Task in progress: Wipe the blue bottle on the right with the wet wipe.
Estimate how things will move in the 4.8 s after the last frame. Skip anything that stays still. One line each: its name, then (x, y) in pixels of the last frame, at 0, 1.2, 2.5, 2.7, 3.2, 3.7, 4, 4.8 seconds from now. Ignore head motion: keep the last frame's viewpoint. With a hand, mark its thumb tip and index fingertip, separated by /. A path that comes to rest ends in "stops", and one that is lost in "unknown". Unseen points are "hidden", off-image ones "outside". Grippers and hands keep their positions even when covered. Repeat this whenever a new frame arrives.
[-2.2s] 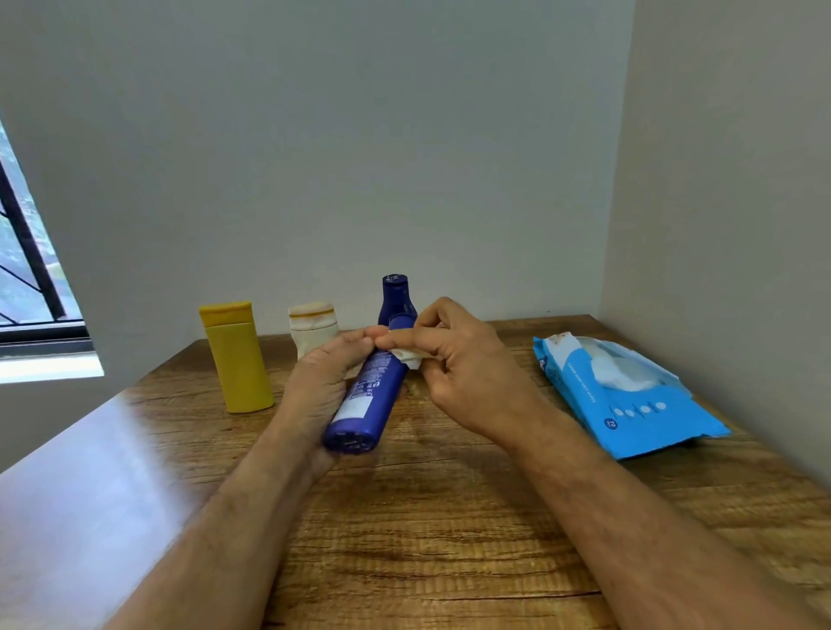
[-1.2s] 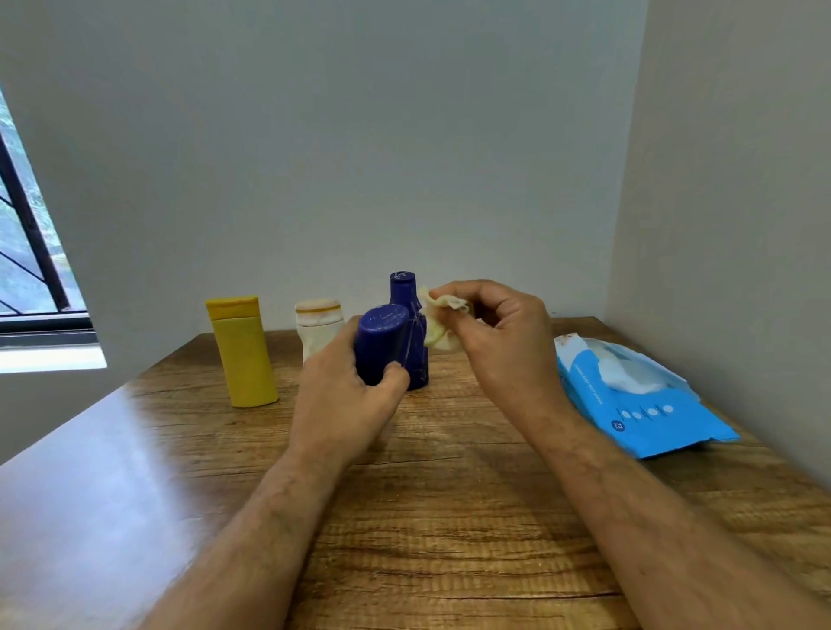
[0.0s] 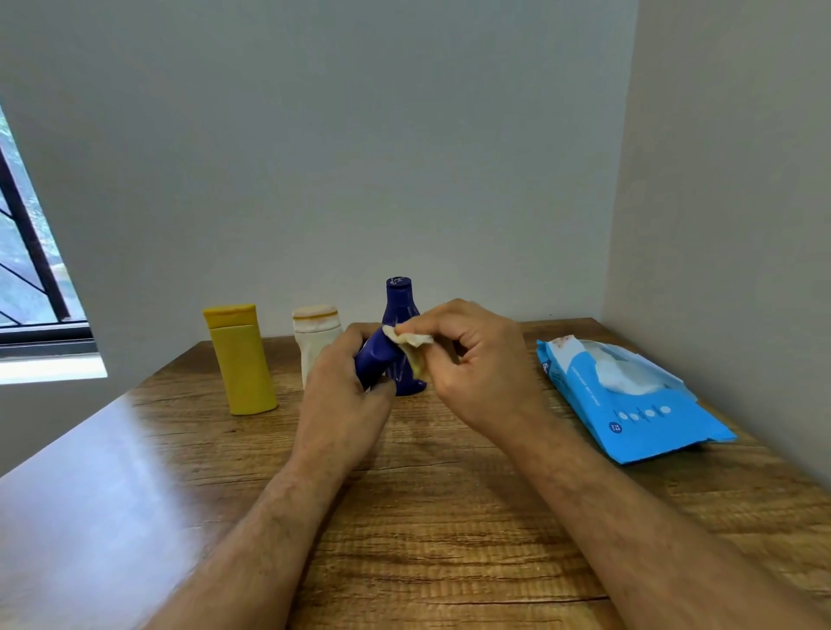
dark blue plastic bottle: (374, 360) (377, 355) (384, 347) (383, 345) (394, 370) (382, 386) (372, 396) (387, 356)
crumpled white wet wipe: (412, 347) (420, 323) (417, 315) (429, 314) (433, 309) (419, 337) (414, 348) (432, 368)
left hand: (391, 383)/(395, 351) (387, 379)/(393, 339) (409, 352)/(387, 302) (404, 351)/(382, 307) (406, 346)/(409, 342) (382, 327)/(409, 346) (387, 338)/(412, 348) (408, 373)/(410, 358)
right hand: (415, 340)/(400, 320) (425, 321)/(414, 298) (431, 314)/(417, 285) (442, 313)/(424, 289) (435, 304)/(429, 284) (416, 328)/(406, 315) (415, 345)/(401, 333) (414, 363)/(408, 356)

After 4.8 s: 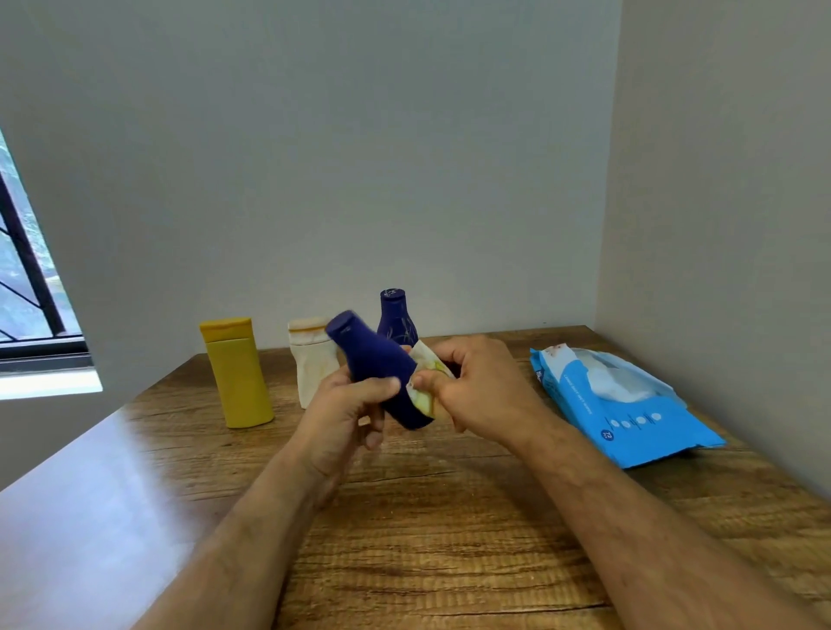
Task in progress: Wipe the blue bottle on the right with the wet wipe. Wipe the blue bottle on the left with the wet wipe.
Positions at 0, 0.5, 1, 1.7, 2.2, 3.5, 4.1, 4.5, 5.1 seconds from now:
dark blue plastic bottle: (382, 366) (393, 367) (406, 381) (474, 353) (489, 337) (487, 324) stops
dark blue plastic bottle: (396, 326) (396, 326) (396, 326) (396, 326) (396, 326) (396, 326) (396, 326) (398, 351) (380, 419)
crumpled white wet wipe: (426, 378) (444, 323) (454, 332) (514, 321) (520, 324) (455, 355) (450, 345) (445, 345) (417, 370)
left hand: (402, 383)/(404, 368) (414, 390)/(406, 368) (421, 393)/(414, 359) (477, 383)/(459, 352) (494, 369)/(480, 344) (432, 349)/(408, 339) (443, 362)/(369, 321) (424, 355)/(368, 327) (364, 351)/(407, 368)
right hand: (408, 373)/(402, 367) (446, 310)/(438, 293) (461, 318)/(449, 303) (527, 306)/(520, 296) (535, 308)/(532, 303) (458, 342)/(450, 333) (453, 328)/(449, 319) (446, 329)/(440, 323) (417, 353)/(411, 343)

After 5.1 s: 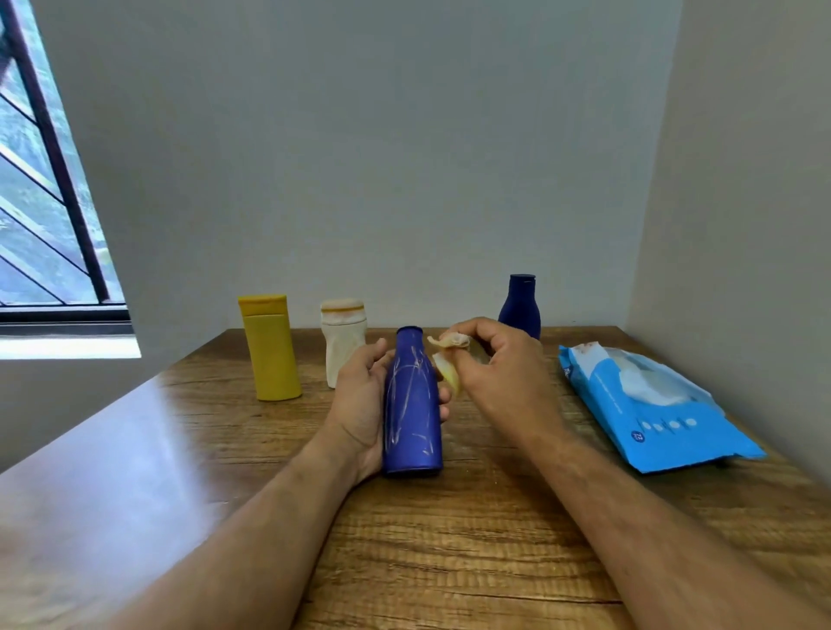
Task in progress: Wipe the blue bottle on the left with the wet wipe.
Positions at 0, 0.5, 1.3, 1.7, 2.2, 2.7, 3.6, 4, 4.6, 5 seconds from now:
dark blue plastic bottle: (412, 403) (405, 391) (408, 395) (388, 384) (397, 388) (400, 385) (395, 371) (408, 382) (409, 388) (411, 389)
crumpled white wet wipe: (447, 359) (447, 349) (431, 359) (412, 393) (419, 380) (423, 381) (421, 391) (429, 386) (431, 388) (435, 375)
left hand: (395, 336)/(436, 357) (384, 329)/(416, 345) (397, 330)/(429, 354) (360, 326)/(393, 346) (374, 328)/(405, 347) (376, 343)/(398, 344) (367, 326)/(397, 332) (391, 332)/(418, 339) (404, 337)/(432, 342) (406, 336)/(433, 337)
right hand: (448, 342)/(442, 331) (461, 337)/(445, 314) (441, 352)/(422, 338) (412, 393)/(402, 386) (417, 375)/(407, 369) (423, 373)/(409, 365) (417, 384)/(407, 377) (424, 375)/(413, 370) (427, 377)/(419, 375) (431, 364)/(424, 359)

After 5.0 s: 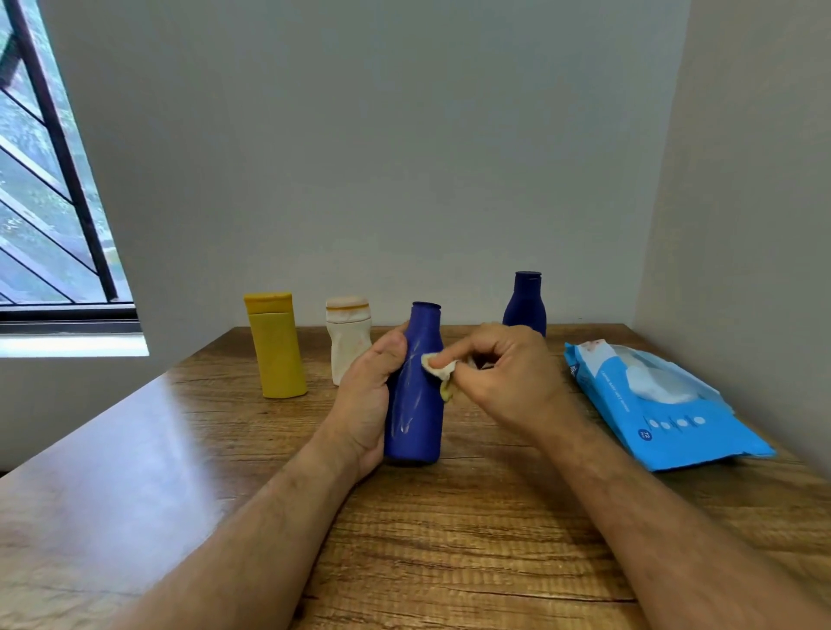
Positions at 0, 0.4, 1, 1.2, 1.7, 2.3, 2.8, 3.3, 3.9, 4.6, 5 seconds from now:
dark blue plastic bottle: (417, 387) (428, 394) (415, 376) (426, 382) (409, 369) (401, 367) (408, 371) (426, 383) (425, 381) (423, 378) (395, 357)
crumpled white wet wipe: (440, 373) (462, 343) (439, 376) (450, 359) (433, 386) (426, 420) (425, 418) (442, 367) (447, 350) (443, 354) (416, 410)
left hand: (411, 334)/(438, 335) (422, 342)/(452, 342) (400, 329)/(424, 321) (410, 333)/(431, 320) (386, 329)/(418, 330) (378, 331)/(403, 332) (391, 333)/(415, 328) (418, 339)/(439, 328) (422, 340)/(433, 312) (408, 335)/(429, 311) (370, 323)/(395, 306)
right hand: (436, 362)/(429, 356) (466, 328)/(453, 315) (435, 361)/(425, 355) (448, 342)/(437, 330) (430, 372)/(418, 369) (418, 415)/(411, 410) (419, 407)/(408, 404) (435, 352)/(426, 344) (451, 340)/(438, 327) (445, 344)/(432, 330) (417, 409)/(398, 402)

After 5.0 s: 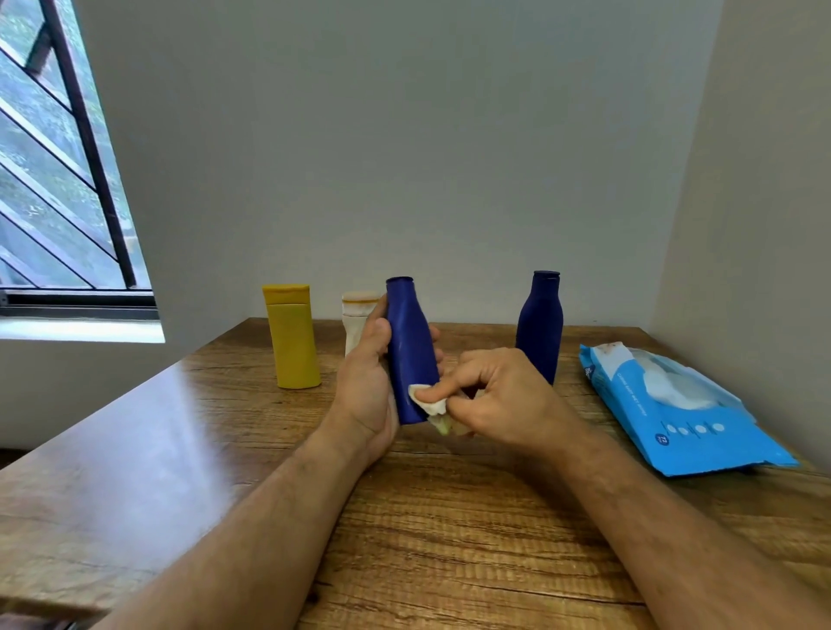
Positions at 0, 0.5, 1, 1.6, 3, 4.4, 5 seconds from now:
dark blue plastic bottle: (410, 352) (416, 353) (433, 371) (438, 376) (440, 371) (425, 368) (432, 381)
crumpled white wet wipe: (431, 405) (434, 396) (447, 362) (452, 361) (468, 341) (446, 381) (453, 362)
left hand: (387, 317)/(412, 301) (393, 321)/(417, 303) (420, 333)/(440, 313) (429, 334)/(448, 314) (438, 330)/(453, 299) (406, 329)/(438, 340) (442, 329)/(467, 349)
right hand: (432, 404)/(414, 397) (433, 387)/(420, 382) (452, 354)/(436, 335) (455, 350)/(440, 334) (472, 332)/(459, 315) (441, 366)/(430, 361) (451, 345)/(439, 332)

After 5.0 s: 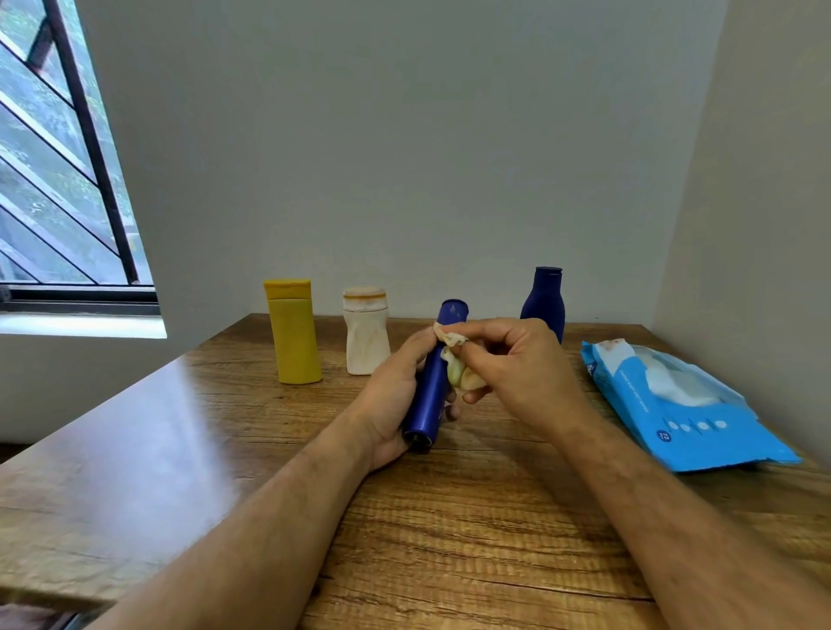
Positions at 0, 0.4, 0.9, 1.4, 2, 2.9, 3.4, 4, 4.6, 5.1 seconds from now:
dark blue plastic bottle: (434, 377) (434, 366) (435, 381) (441, 363) (432, 376) (424, 352) (427, 361) (433, 371) (433, 368) (438, 359)
crumpled white wet wipe: (454, 357) (436, 406) (449, 375) (468, 336) (454, 347) (427, 400) (441, 369) (447, 361) (449, 364) (444, 402)
left hand: (443, 325)/(468, 345) (432, 330)/(468, 357) (443, 367)/(470, 357) (452, 374)/(468, 319) (429, 365)/(463, 340) (403, 348)/(437, 343) (411, 345)/(439, 343) (415, 352)/(449, 341) (415, 350)/(448, 333) (421, 348)/(459, 337)
right hand: (453, 340)/(440, 327) (424, 387)/(415, 384) (445, 357)/(432, 348) (475, 328)/(457, 309) (458, 336)/(441, 320) (427, 389)/(403, 383) (441, 360)/(423, 348) (445, 350)/(429, 336) (449, 349)/(431, 338) (430, 383)/(417, 378)

